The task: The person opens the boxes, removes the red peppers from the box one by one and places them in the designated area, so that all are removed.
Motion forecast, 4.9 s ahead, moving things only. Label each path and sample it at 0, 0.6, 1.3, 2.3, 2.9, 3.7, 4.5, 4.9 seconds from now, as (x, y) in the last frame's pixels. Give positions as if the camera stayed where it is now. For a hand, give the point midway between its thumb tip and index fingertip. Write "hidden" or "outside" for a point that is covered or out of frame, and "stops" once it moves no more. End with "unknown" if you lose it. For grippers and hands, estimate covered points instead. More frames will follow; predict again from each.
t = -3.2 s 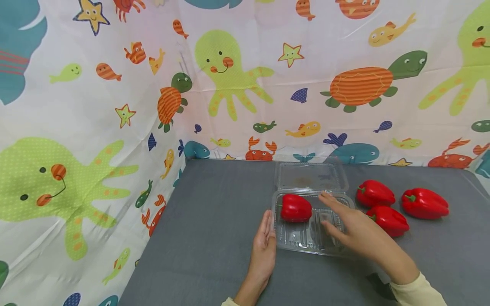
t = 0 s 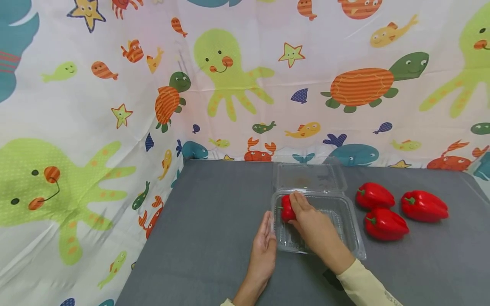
red bell pepper: (294, 209) (294, 209) (299, 207) (306, 205) (311, 203) (320, 201) (331, 200) (337, 200)
right hand: (291, 208) (292, 209) (299, 207) (306, 206) (310, 204) (320, 202) (331, 203) (337, 202)

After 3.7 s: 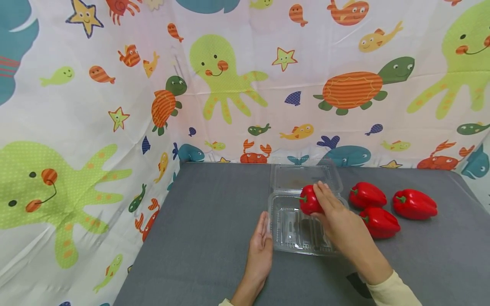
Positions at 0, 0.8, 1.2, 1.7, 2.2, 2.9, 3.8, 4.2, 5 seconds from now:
red bell pepper: (314, 201) (325, 199) (330, 199) (338, 198) (352, 199) (375, 201) (393, 203) (404, 206) (418, 211)
right hand: (314, 202) (324, 202) (330, 201) (339, 200) (354, 200) (377, 202) (394, 203) (406, 205) (424, 210)

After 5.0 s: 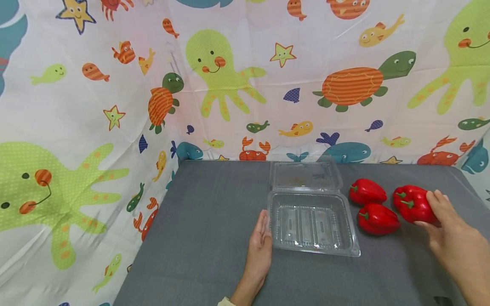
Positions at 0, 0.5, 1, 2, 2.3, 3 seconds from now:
red bell pepper: (419, 208) (425, 215) (426, 221) (423, 226) stops
right hand: (424, 207) (431, 214) (432, 218) (426, 223) (427, 223) (429, 227)

